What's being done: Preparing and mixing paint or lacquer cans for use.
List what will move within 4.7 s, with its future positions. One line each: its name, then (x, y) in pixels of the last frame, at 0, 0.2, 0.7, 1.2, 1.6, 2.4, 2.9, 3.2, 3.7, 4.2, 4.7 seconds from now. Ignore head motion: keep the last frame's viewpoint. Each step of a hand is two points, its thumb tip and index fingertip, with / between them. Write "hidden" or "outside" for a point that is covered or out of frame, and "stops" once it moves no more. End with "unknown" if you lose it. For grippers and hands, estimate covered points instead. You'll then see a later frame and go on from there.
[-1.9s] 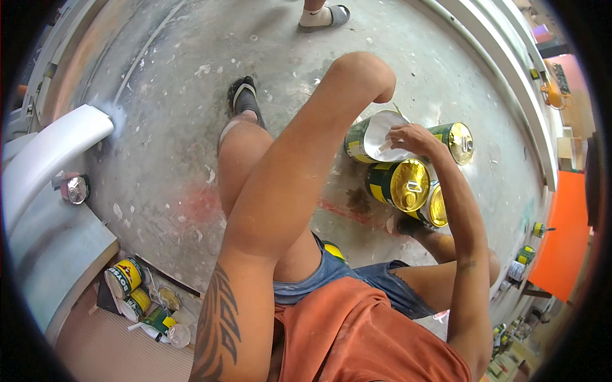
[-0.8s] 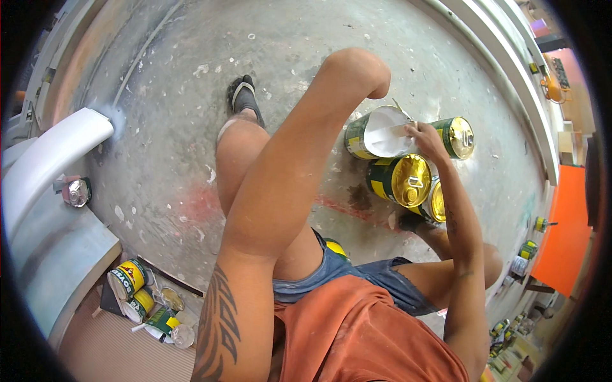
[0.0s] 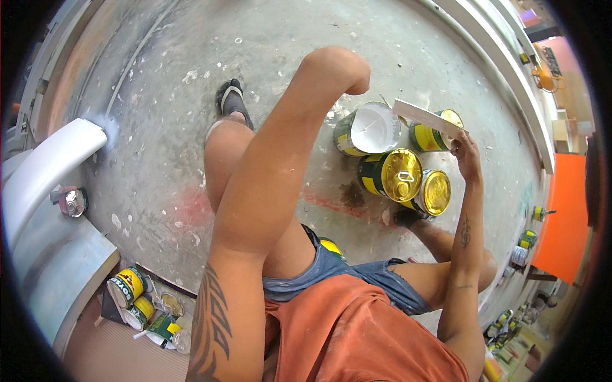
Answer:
flat wooden stirring stick: (427, 117) (432, 116) (429, 112) (386, 122) (376, 114) stops
green and yellow lacquer thinner can with gold top: (390, 175) (390, 175) (390, 175) (390, 175) (390, 175) (392, 176) (396, 174) (389, 178) (396, 185) (399, 189) (399, 192)
left hand: (354, 84)/(347, 79) (343, 80)/(348, 79) (352, 82)/(343, 75) (358, 86)/(343, 76) (356, 84)/(343, 73) (373, 166)/(365, 161) (357, 175)/(365, 176) (358, 185)/(371, 189) (369, 190)/(382, 198) (374, 194)/(386, 203) (375, 195)/(387, 205)
right hand: (462, 130)/(452, 130) (467, 129)/(456, 129) (467, 125)/(456, 123) (402, 116)/(408, 121) (395, 116)/(398, 113) (398, 194)/(398, 178) (417, 204)/(416, 174) (411, 196)/(403, 165) (404, 181)/(399, 151) (402, 179)/(397, 151) (400, 177)/(396, 151)

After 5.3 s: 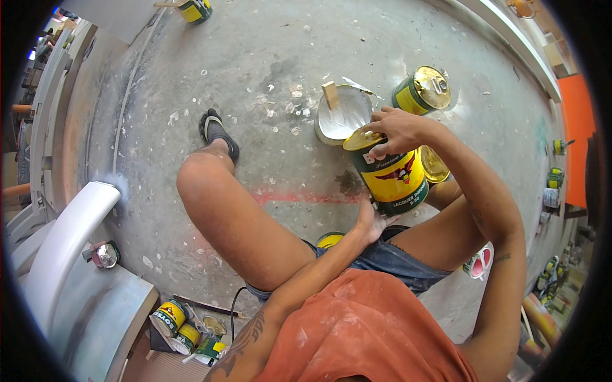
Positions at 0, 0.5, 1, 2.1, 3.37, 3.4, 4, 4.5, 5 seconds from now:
right hand: (373, 154)/(366, 130) (370, 150)/(365, 127) (368, 147)/(365, 127) (367, 145)/(365, 126) stops

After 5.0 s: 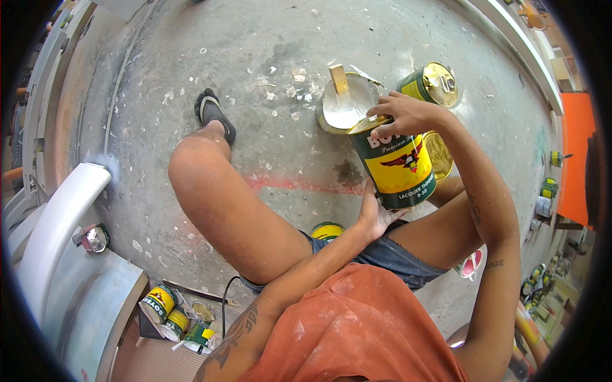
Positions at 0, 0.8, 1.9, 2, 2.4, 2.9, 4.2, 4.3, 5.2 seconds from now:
flat wooden stirring stick: (340, 83) (340, 83) (340, 83) (340, 83) (340, 83) (340, 83) (352, 94) (354, 91) (347, 109)
green and yellow lacquer thinner can with gold top: (394, 164) (395, 165) (393, 165) (393, 164) (383, 164) (372, 149) (382, 148) stops
left hand: (370, 173)/(393, 179) (369, 174)/(392, 178) (368, 173)/(390, 179) (368, 173)/(390, 179) (356, 176)/(369, 180) (337, 167)/(326, 165) (357, 191)/(359, 182) (357, 194)/(358, 186) (351, 191)/(352, 180)
right hand: (373, 134)/(373, 115) (374, 134)/(374, 115) (375, 137)/(374, 117) (376, 138)/(375, 117) (384, 161)/(382, 131) (383, 178)/(383, 154) (364, 95)/(367, 91) (362, 95)/(365, 90) (358, 109)/(362, 103)

